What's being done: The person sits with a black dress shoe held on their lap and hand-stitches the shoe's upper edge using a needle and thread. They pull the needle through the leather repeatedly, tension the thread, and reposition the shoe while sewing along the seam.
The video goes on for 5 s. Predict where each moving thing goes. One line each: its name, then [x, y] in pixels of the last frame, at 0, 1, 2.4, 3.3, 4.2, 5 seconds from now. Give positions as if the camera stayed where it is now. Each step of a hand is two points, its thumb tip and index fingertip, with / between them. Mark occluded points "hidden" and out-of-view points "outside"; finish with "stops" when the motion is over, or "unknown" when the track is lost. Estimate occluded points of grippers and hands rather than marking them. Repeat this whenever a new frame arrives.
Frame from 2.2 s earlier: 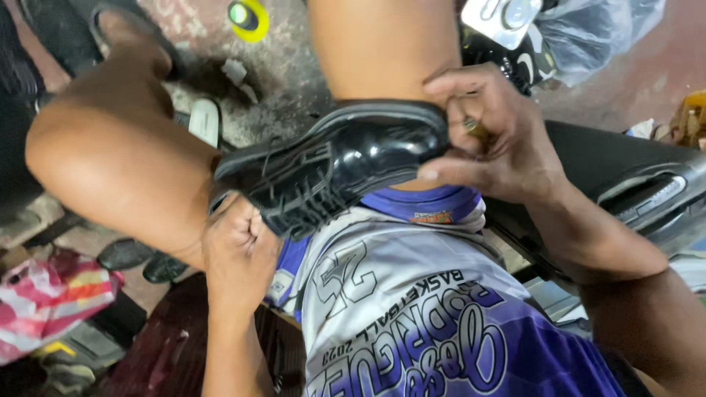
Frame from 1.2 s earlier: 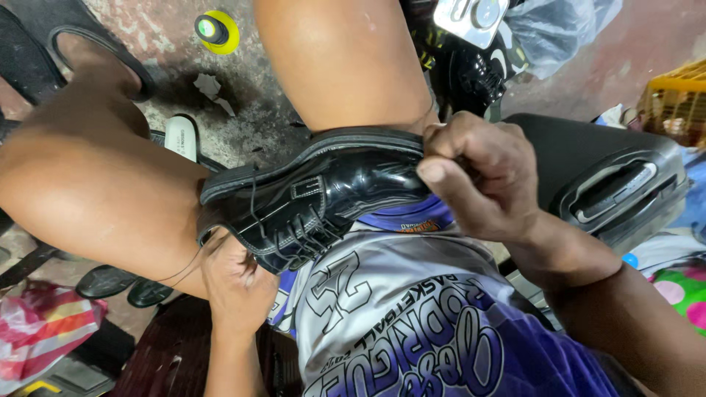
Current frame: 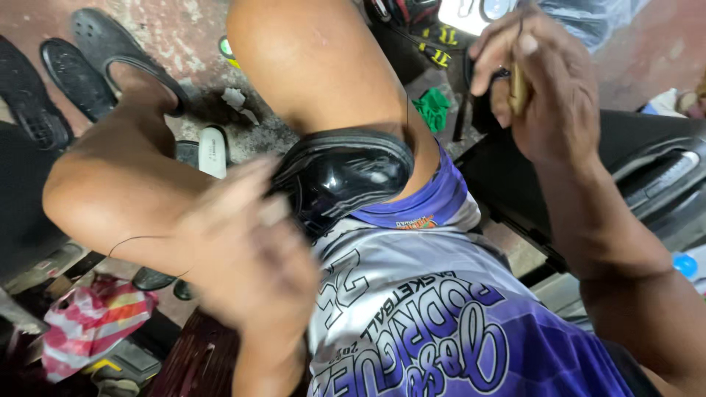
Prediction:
black dress shoe: [325, 182] [302, 181] [268, 182] [350, 171] [354, 169] [310, 188]
wooden-handled stitching awl: [517, 86] [414, 155] hidden [490, 94] [514, 92] [472, 118]
black sewing thread: [138, 238] [162, 229] [162, 229] [204, 256] [184, 261] [183, 265]
left hand: [270, 198]/[258, 180] [376, 139]/[380, 103] [368, 143]/[363, 107] [207, 285]/[208, 290] [261, 289]/[253, 288] [284, 234]/[283, 220]
right hand: [531, 42]/[486, 71] [460, 172]/[426, 140] [423, 139]/[403, 127] [465, 121]/[464, 118] [501, 112]/[492, 112] [468, 135]/[456, 118]

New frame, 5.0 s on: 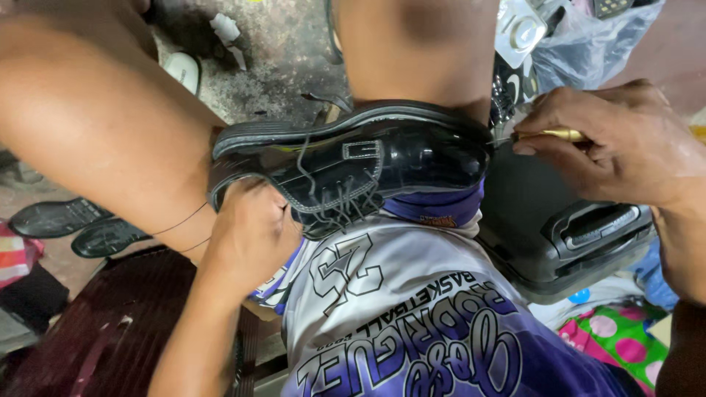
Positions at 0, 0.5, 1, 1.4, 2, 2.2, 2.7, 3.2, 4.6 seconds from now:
black dress shoe: [353, 163] [343, 167] [338, 173] [334, 175] [346, 177] [342, 172] [343, 174] [461, 129] [412, 159]
wooden-handled stitching awl: [548, 136] [491, 144] [479, 153] [482, 155] [490, 151] [498, 144] [589, 95] [623, 131] hidden
black sewing thread: [176, 224] [178, 227] [182, 220] [182, 220] [189, 213] [192, 211] [235, 198] [308, 200] [261, 202]
left hand: [300, 208]/[301, 192] [341, 199]/[346, 164] [329, 197]/[336, 169] [325, 199]/[332, 166] [323, 197]/[330, 175] [317, 195]/[325, 173] [312, 212]/[322, 188] [523, 211]/[534, 169] [535, 203]/[599, 59]
right hand: [534, 151]/[534, 131] [503, 154]/[511, 137] [487, 170]/[498, 149] [490, 166]/[507, 146] [509, 166]/[518, 138] [506, 163]/[533, 134] [548, 146]/[628, 110] [572, 186]/[665, 145] [675, 92]/[674, 88]

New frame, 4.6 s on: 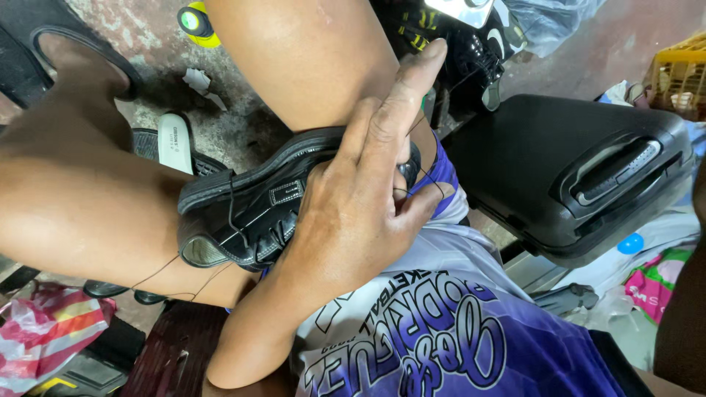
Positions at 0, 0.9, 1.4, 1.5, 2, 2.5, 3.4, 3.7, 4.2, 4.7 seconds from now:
black dress shoe: [281, 198] [297, 187] [309, 176] [277, 188] [308, 169] [288, 171] [300, 165] [287, 172] [308, 175] [305, 180]
wooden-handled stitching awl: hidden [452, 136] [454, 133] [453, 134] [443, 96] [438, 97] [428, 98] [438, 107] [451, 119] [492, 95]
black sewing thread: [160, 270] [132, 279] [108, 297] [114, 296] [213, 252] [139, 266] [187, 254] [131, 274] [154, 252] [151, 228]
left hand: [442, 196]/[417, 61] [242, 291]/[189, 269] [188, 284]/[188, 277] [213, 256]/[199, 251] [123, 304]/[120, 319] [258, 233]/[249, 229] [67, 335]/[78, 334] [240, 229]/[232, 211] [266, 216]/[261, 231] [266, 225]/[270, 202]
right hand: [596, 27]/[595, 21] [404, 177]/[424, 112] [400, 167]/[427, 112] [401, 170]/[425, 111] [400, 148]/[414, 81] [387, 169]/[393, 87] [393, 160]/[404, 79] [390, 162]/[398, 85] [455, 184]/[430, 68] [447, 117]/[449, 112]

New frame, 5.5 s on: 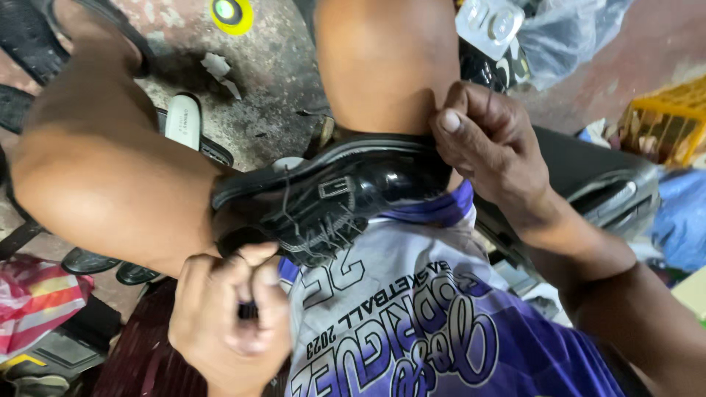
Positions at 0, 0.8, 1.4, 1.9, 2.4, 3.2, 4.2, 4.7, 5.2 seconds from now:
black dress shoe: [331, 196] [361, 198] [357, 208] [352, 205] [343, 213] [332, 214] [310, 216] [307, 218] [336, 210]
wooden-handled stitching awl: hidden [452, 148] hidden hidden [442, 208] [439, 203] [427, 216] [445, 207] [464, 197]
black sewing thread: [485, 105] [188, 242] [184, 229] [185, 243] [185, 243] [185, 243] [185, 243] [185, 243] [193, 243]
left hand: [280, 252]/[271, 238] [420, 213]/[382, 149] [174, 275]/[123, 272] [436, 238]/[442, 159] [428, 244]/[426, 177] [423, 239]/[423, 178] [412, 247]/[414, 194] [422, 251]/[417, 189] [276, 275]/[223, 251]
right hand: [453, 114]/[466, 140] [419, 146]/[445, 166] [494, 131]/[496, 150] [522, 168]/[499, 160] [475, 214]/[457, 197] [477, 218]/[452, 198] [453, 222]/[449, 209] [438, 227]/[440, 214] [458, 205]/[460, 198]

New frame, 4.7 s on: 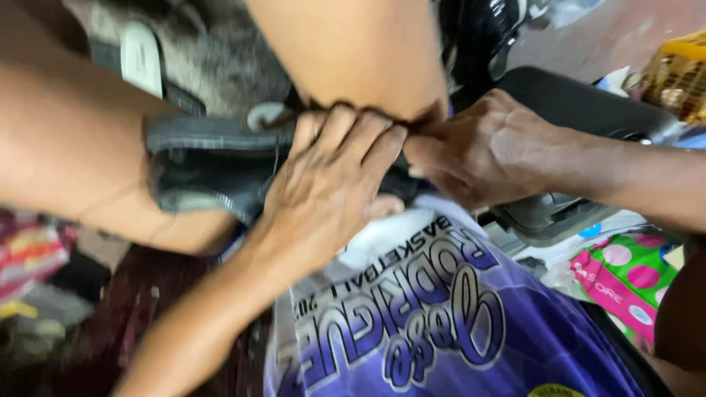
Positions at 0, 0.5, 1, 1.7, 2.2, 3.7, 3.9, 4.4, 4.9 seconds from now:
black dress shoe: [265, 165] [306, 160] [326, 139] [300, 164] [295, 161] [291, 170] [292, 167] [289, 175] [313, 176]
wooden-handled stitching awl: [436, 154] [460, 142] [485, 128] [482, 146] [438, 169] [412, 176] [418, 171] [461, 151] [506, 131]
black sewing thread: [116, 198] [127, 197] [137, 195] [137, 204] [138, 204] [136, 207] [136, 205] [139, 212] [144, 211]
left hand: [403, 206]/[398, 128] [238, 232]/[172, 204] [195, 249]/[169, 244] [230, 212]/[229, 197] [314, 205]/[318, 167] [325, 198]/[333, 161] [325, 196]/[325, 173] [286, 204]/[296, 175] [372, 233]/[360, 210]
right hand: [426, 179]/[429, 163] [451, 152]/[454, 142] [464, 141]/[460, 123] [460, 166]/[463, 145] [457, 180]/[443, 163] [431, 174]/[422, 152] [431, 174]/[430, 143] [439, 173]/[503, 131] [465, 169]/[537, 138]

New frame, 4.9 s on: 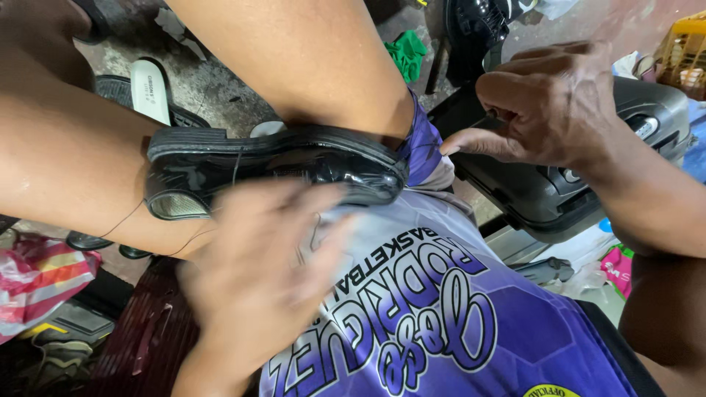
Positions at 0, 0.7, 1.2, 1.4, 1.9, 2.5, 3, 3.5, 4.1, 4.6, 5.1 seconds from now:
black dress shoe: [276, 169] [251, 172] [278, 174] [278, 174] [278, 174] [280, 176] [247, 169] [260, 176] [253, 174] stops
wooden-handled stitching awl: [492, 114] [490, 148] [489, 170] hidden hidden hidden hidden [408, 173] [402, 175] [402, 180] [392, 181]
left hand: [344, 226]/[327, 201] [359, 187]/[358, 170] [249, 236]/[239, 236] [205, 238]/[207, 257] [226, 221]/[226, 213] [38, 276]/[46, 308] [379, 223]/[353, 153] [388, 221]/[379, 148] [385, 219]/[380, 144] [378, 227]/[382, 153] [378, 216]/[379, 150]
right hand: [453, 159]/[527, 118] [413, 161]/[435, 151] [480, 201]/[489, 195] [456, 167]/[447, 167] [466, 158]/[472, 165] [388, 208]/[376, 140] [435, 111]/[417, 110] [455, 177]/[425, 164] [448, 191]/[417, 170] [442, 179]/[415, 171] [412, 182]/[414, 177]

